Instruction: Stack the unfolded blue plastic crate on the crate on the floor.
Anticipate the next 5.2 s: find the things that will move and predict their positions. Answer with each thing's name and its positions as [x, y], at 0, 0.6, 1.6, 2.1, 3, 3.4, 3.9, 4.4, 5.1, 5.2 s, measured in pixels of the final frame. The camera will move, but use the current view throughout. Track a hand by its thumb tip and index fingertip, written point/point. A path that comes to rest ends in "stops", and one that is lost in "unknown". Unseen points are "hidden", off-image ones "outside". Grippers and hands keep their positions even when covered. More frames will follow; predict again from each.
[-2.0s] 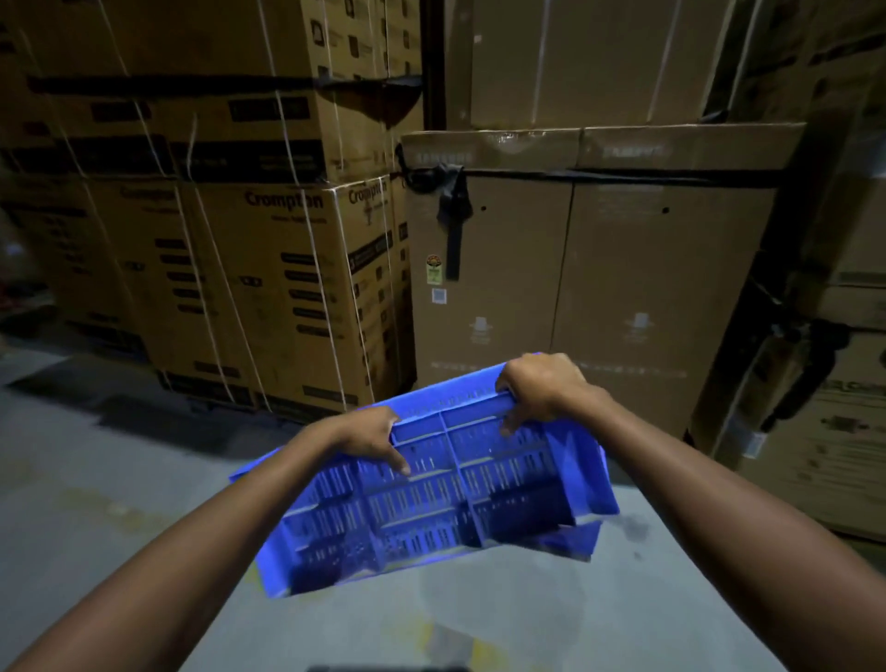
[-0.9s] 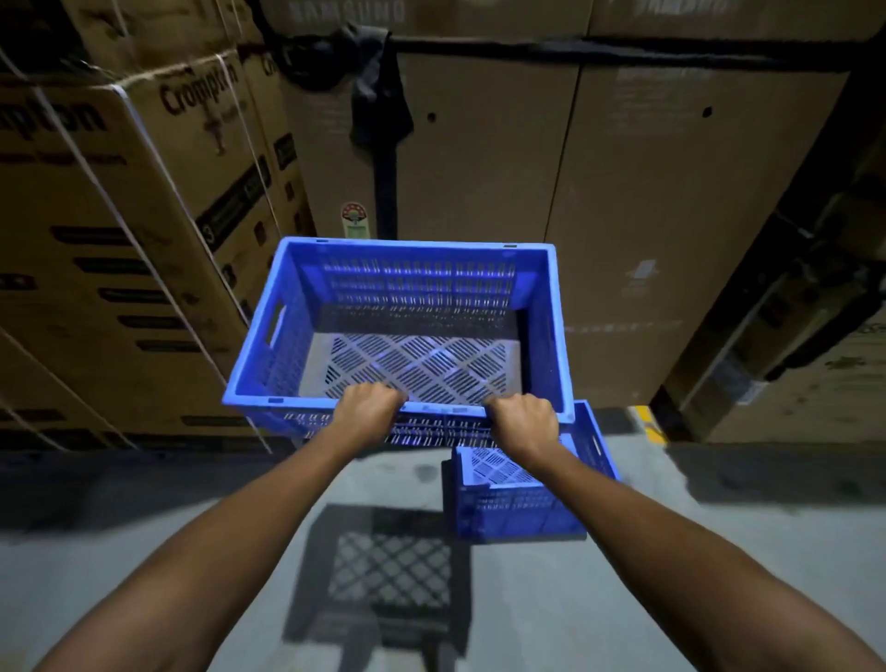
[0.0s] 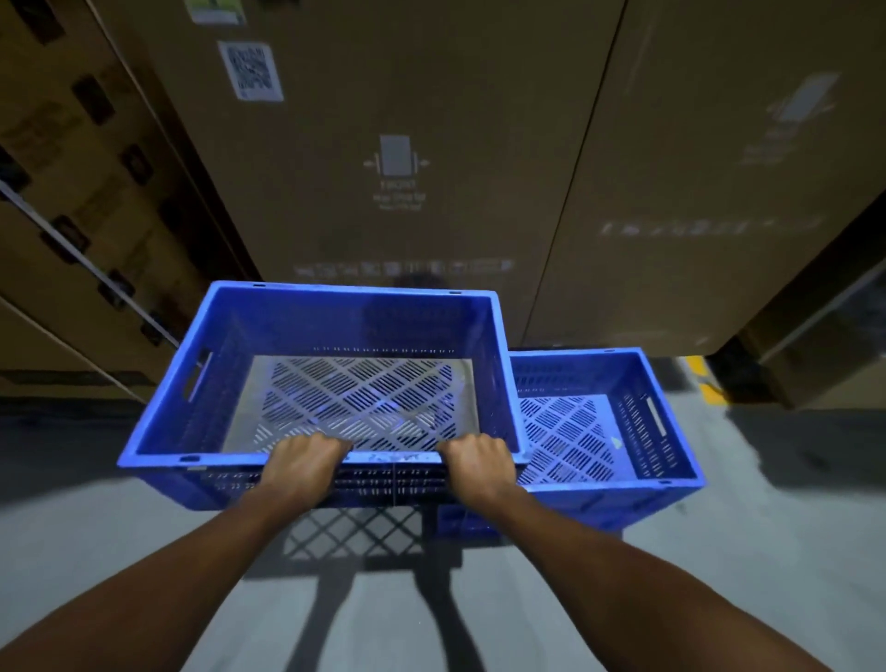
blue plastic crate with grey base: [343, 392] [384, 401] [517, 400] [540, 400] [542, 393] stops
left hand: [330, 464]/[342, 450] [380, 463]/[390, 454] [556, 447]/[562, 443] [581, 448]/[588, 441] [631, 422]/[587, 393] outside/[735, 532] unknown
right hand: [456, 459]/[445, 452] [495, 459]/[491, 452] [669, 451]/[663, 444] [696, 445]/[688, 442] [624, 466]/[637, 403] outside unknown

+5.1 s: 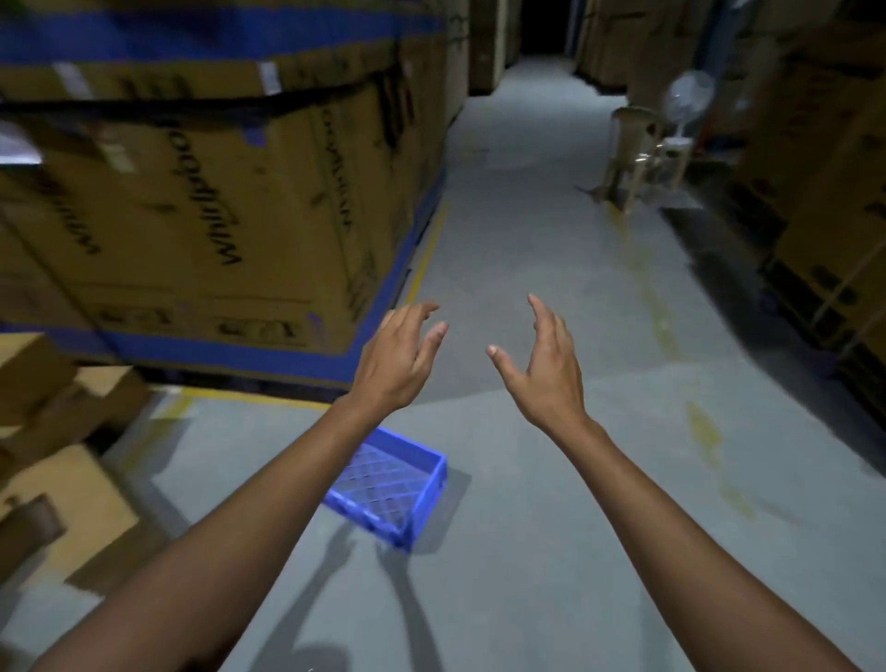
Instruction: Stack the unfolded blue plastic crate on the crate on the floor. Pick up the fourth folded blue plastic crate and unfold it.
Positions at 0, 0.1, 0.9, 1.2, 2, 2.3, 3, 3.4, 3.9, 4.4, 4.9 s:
blue plastic crate: [382, 482] [382, 482] [382, 482] [382, 482] [377, 480] [389, 479] [303, 519] [321, 451] [449, 274] [669, 237] outside
left hand: [441, 324]/[434, 313] [352, 332]/[350, 320] [171, 344]/[167, 329] [216, 366]/[220, 351] [326, 496]/[330, 489] [334, 504]/[344, 496] [267, 452]/[270, 448] [226, 420]/[246, 405] [317, 327]/[333, 326] [527, 314]/[549, 314] [875, 386]/outside
right hand: [493, 345]/[535, 297] [415, 355]/[450, 308] [242, 352]/[265, 321] [266, 371]/[282, 348] [349, 509]/[356, 497] [363, 518]/[367, 511] [299, 482]/[309, 471] [245, 404]/[260, 381] [352, 351]/[362, 340] [604, 378]/[607, 365] outside

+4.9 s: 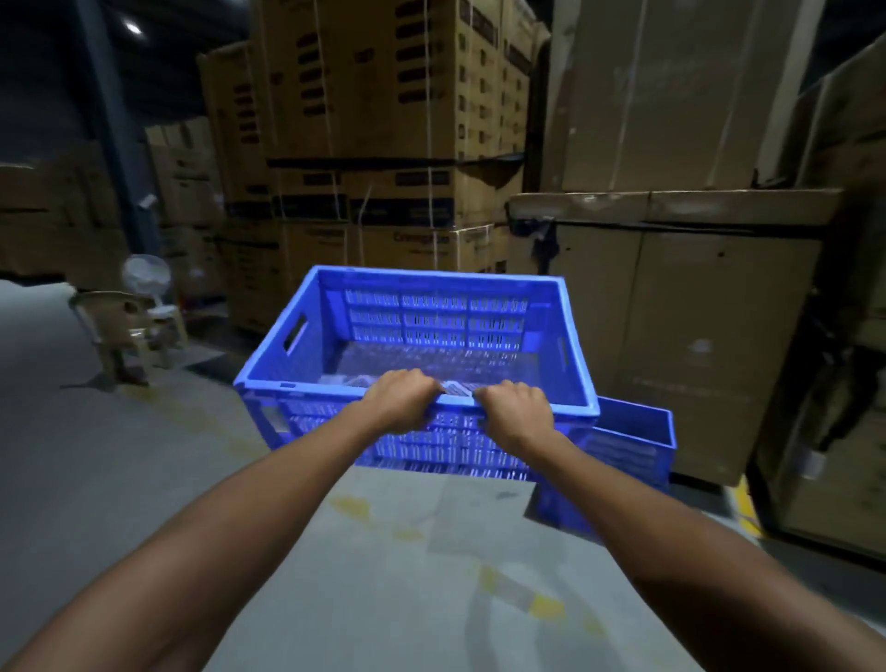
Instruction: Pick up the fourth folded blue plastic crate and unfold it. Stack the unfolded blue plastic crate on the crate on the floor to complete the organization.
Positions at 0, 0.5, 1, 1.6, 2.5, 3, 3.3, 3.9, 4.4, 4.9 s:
blue plastic crate: [426, 371] [481, 400] [523, 360] [528, 328] [532, 355] [544, 368] [555, 371] [588, 378] [618, 386] [617, 388]
left hand: [429, 410]/[430, 402] [485, 398]/[484, 387] [527, 368]/[527, 361] [530, 343]/[530, 342] [526, 370]/[529, 372] [538, 383]/[544, 385] [551, 385]/[555, 388] [586, 390]/[591, 393] [617, 397]/[622, 400] [620, 402]/[622, 401]
right hand: [486, 412]/[481, 402] [520, 399]/[523, 382] [562, 378]/[566, 368] [565, 342]/[561, 344] [559, 380]/[556, 377] [573, 386]/[569, 387] [588, 391]/[584, 393] [624, 400]/[621, 400] [657, 408]/[654, 409] [655, 410]/[650, 407]

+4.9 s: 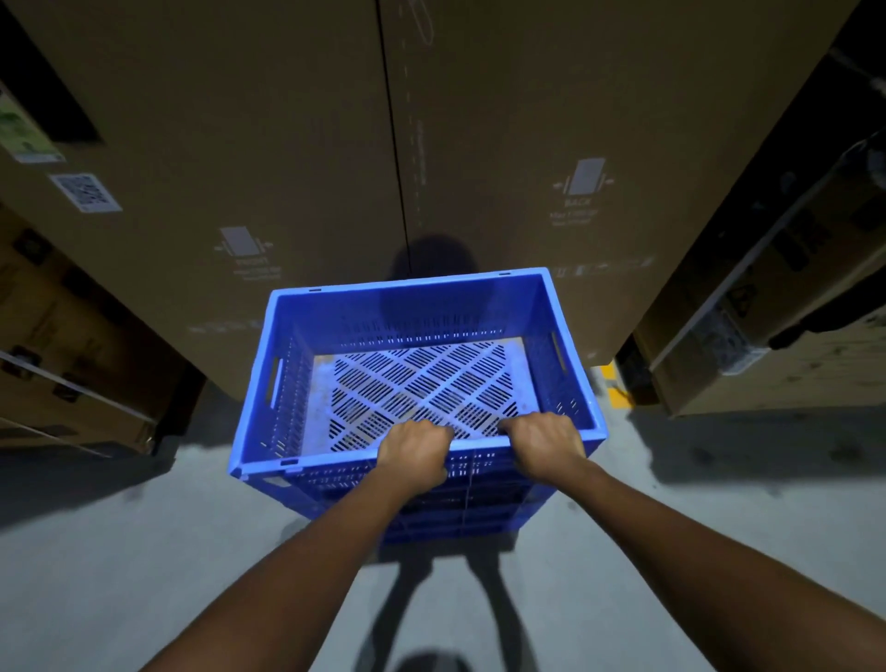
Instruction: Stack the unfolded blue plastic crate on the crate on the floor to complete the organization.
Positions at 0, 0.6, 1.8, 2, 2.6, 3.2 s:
left hand: [433, 456]/[435, 444] [384, 460]/[357, 464] [331, 439]/[328, 452] [413, 429]/[405, 441] [421, 428]/[417, 439] [516, 426]/[510, 431]
right hand: [520, 446]/[505, 428] [416, 484]/[439, 452] [335, 485]/[353, 461] [428, 470]/[442, 450] [440, 458]/[444, 443] [521, 456]/[520, 430]

